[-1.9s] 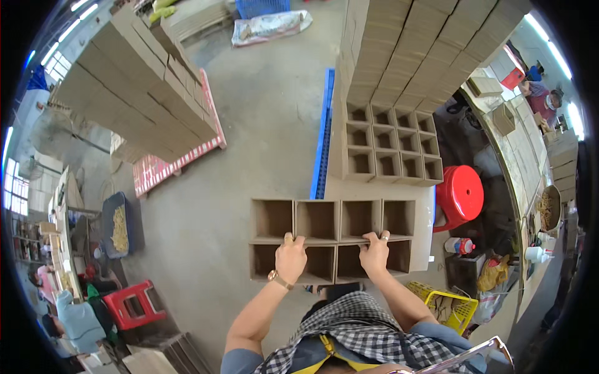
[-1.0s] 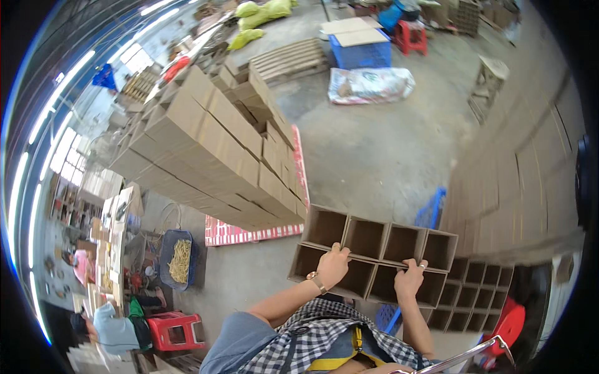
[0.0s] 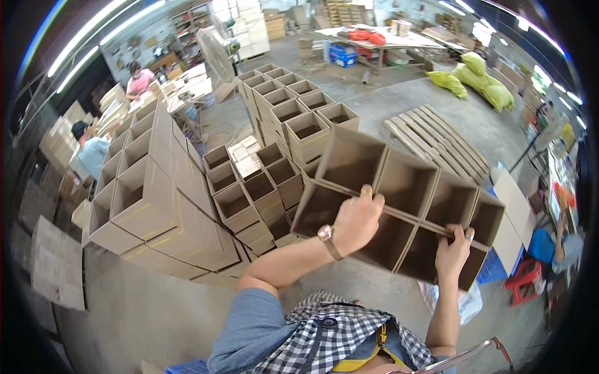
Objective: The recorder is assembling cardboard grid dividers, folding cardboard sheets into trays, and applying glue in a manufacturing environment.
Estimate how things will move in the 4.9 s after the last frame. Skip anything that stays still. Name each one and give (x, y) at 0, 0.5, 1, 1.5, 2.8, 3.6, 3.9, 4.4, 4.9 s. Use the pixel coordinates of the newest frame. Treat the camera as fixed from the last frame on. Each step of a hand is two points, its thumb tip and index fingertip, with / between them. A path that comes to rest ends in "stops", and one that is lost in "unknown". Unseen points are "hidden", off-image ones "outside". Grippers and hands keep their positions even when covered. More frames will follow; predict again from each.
bunch of eight open cardboard boxes: (401, 213) (355, 72) (281, 48) (261, 76) (264, 91) (266, 87) (266, 86) (278, 79) (278, 79)
left hand: (374, 212)/(374, 207) (335, 76)/(325, 70) (265, 49)/(254, 46) (270, 70)/(261, 75) (276, 79)/(270, 85) (278, 74)/(276, 80) (280, 72)/(275, 78) (297, 55)/(287, 54) (392, 209)/(386, 210)
right hand: (447, 240)/(451, 229) (396, 69)/(392, 62) (287, 28)/(282, 25) (256, 59)/(248, 58) (257, 75)/(250, 75) (260, 74)/(251, 75) (259, 75)/(251, 74) (265, 54)/(257, 50) (371, 119)/(370, 120)

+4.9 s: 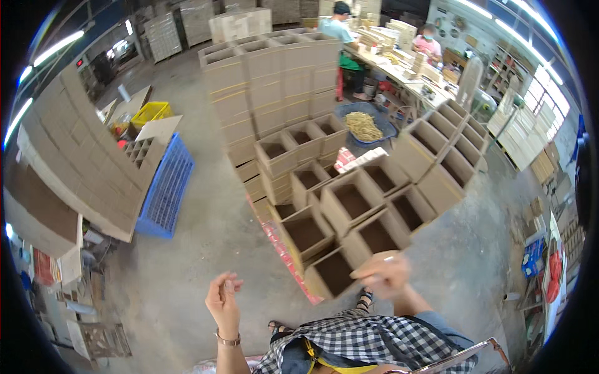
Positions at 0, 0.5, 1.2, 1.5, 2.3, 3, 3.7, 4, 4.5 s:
bunch of four open cardboard boxes: (139, 154) (139, 154) (139, 154) (139, 154) (139, 154) (149, 148) (158, 133) (160, 144) (153, 193)
bunch of four open cardboard boxes: (141, 143) (141, 143) (141, 143) (141, 143) (141, 143) (133, 152) (154, 128) (153, 141) (121, 191)
left hand: (228, 282)/(230, 276) (180, 282)/(182, 279) (153, 190)/(157, 191) (156, 149)/(157, 150) (157, 147)/(147, 153) (156, 149)/(154, 149) (167, 134)/(167, 136) (166, 144)/(166, 146) (152, 185)/(153, 188)
right hand: (360, 277)/(360, 276) (206, 287)/(207, 280) (156, 168)/(158, 169) (152, 139)/(152, 140) (135, 147)/(128, 152) (138, 152)/(138, 155) (157, 127)/(156, 130) (157, 140)/(156, 146) (123, 201)/(124, 207)

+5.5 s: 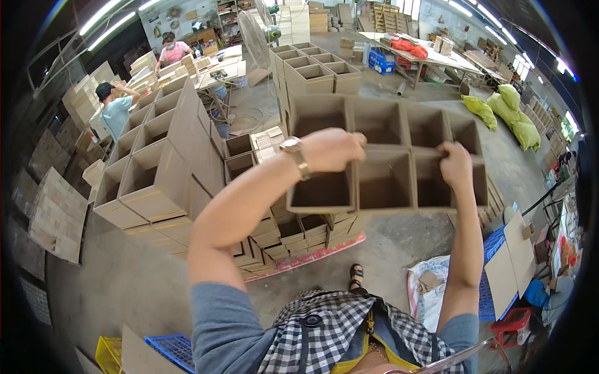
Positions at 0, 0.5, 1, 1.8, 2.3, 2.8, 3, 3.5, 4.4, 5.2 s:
bunch of four open cardboard boxes: (352, 151) (314, 111) (306, 110) (278, 122) (274, 121) (249, 108) (259, 121) (273, 145) (263, 124) (256, 81)
bunch of four open cardboard boxes: (447, 157) (380, 95) (371, 98) (346, 105) (343, 107) (342, 106) (343, 103) (342, 104) (342, 104) (332, 107)
left hand: (340, 159)/(352, 160) (303, 115)/(317, 116) (291, 116)/(306, 117) (265, 126)/(279, 127) (263, 123)/(276, 124) (243, 113)/(251, 113) (256, 125)/(262, 126) (268, 149)/(274, 148) (257, 126)/(265, 127) (237, 80)/(235, 73)
right hand: (448, 159)/(441, 150) (376, 96)/(372, 90) (365, 97)/(360, 94) (340, 102)/(336, 101) (339, 100)/(337, 99) (335, 108)/(334, 98) (336, 107)/(336, 97) (336, 107)/(335, 98) (336, 107)/(339, 99) (333, 99)/(338, 90)

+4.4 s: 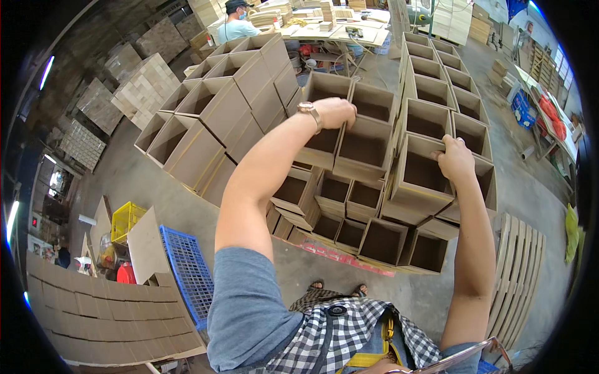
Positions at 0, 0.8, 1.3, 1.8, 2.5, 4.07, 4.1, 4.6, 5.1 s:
bunch of four open cardboard boxes: (344, 124) (317, 87) (407, 70) (423, 38) (430, 35) (431, 40) (431, 41) (474, 31) hidden
bunch of four open cardboard boxes: (446, 152) (434, 148) (434, 148) (434, 148) (434, 148) (434, 148) (434, 148) (434, 148) hidden
left hand: (337, 122)/(347, 127) (285, 80)/(292, 66) (382, 60)/(389, 52) (402, 21)/(412, 20) (427, 23)/(424, 19) (424, 37)/(424, 31) (425, 38)/(424, 30) (486, 66)/(484, 55) (460, 300)/(454, 301)
right hand: (437, 154)/(446, 145) (433, 146)/(449, 136) (509, 186)/(504, 184) (495, 165)/(488, 170) (487, 212)/(485, 217) (460, 173)/(459, 178) (460, 173)/(459, 177) (454, 183)/(454, 187) (432, 263)/(433, 261)

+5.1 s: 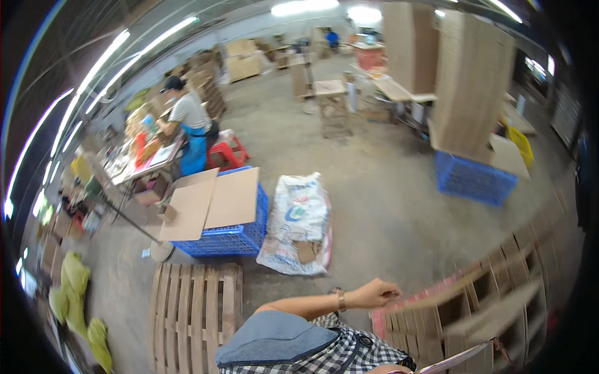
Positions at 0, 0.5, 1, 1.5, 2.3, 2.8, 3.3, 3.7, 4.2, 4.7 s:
left hand: (395, 301)/(398, 299) (375, 204)/(373, 209) (450, 141)/(453, 139) (503, 84)/(506, 77) (519, 173)/(515, 174) (539, 169)/(536, 170) (532, 166)/(529, 167) (525, 143)/(521, 144) (516, 133)/(513, 135) (505, 110)/(503, 111)
right hand: (380, 334)/(378, 337) (372, 247)/(372, 251) (457, 181)/(454, 183) (528, 94)/(529, 87) (553, 152)/(551, 155) (549, 173)/(548, 176) (539, 153)/(539, 155) (528, 141)/(528, 143) (509, 120)/(509, 121) (495, 107)/(490, 101)

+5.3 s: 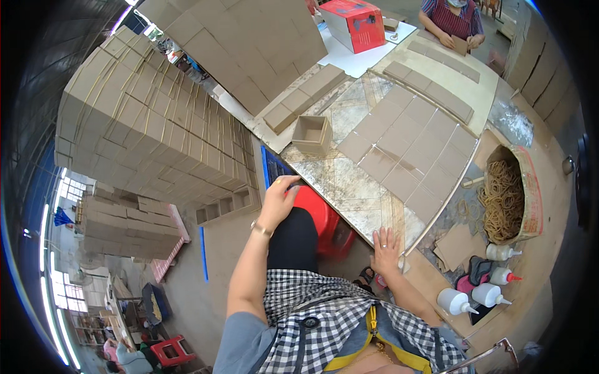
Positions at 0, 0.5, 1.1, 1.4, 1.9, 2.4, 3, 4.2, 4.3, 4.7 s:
single open cardboard box: (312, 135) (312, 135) (312, 135) (312, 135) (312, 135) (312, 135) (312, 135) (211, 244) (210, 237) (210, 234)
round red plastic stool: (320, 223) (320, 223) (320, 223) (321, 209) hidden hidden hidden (299, 216) stops
left hand: (296, 187)/(297, 179) (281, 204)/(280, 201) (307, 219)/(307, 215) (314, 206)/(312, 200) (317, 204)/(321, 200) (332, 196)/(336, 190) (308, 154)/(312, 143) (217, 252)/(213, 251) (217, 247)/(214, 246) (213, 245)/(213, 244)
right hand: (372, 258)/(376, 233) (374, 261)/(379, 234) (369, 258)/(377, 233) (376, 255)/(376, 236) (370, 270)/(380, 248) (417, 228)/(435, 223) (460, 244)/(479, 248) (370, 184)/(382, 180) (377, 187)/(389, 183) (377, 188)/(390, 183)

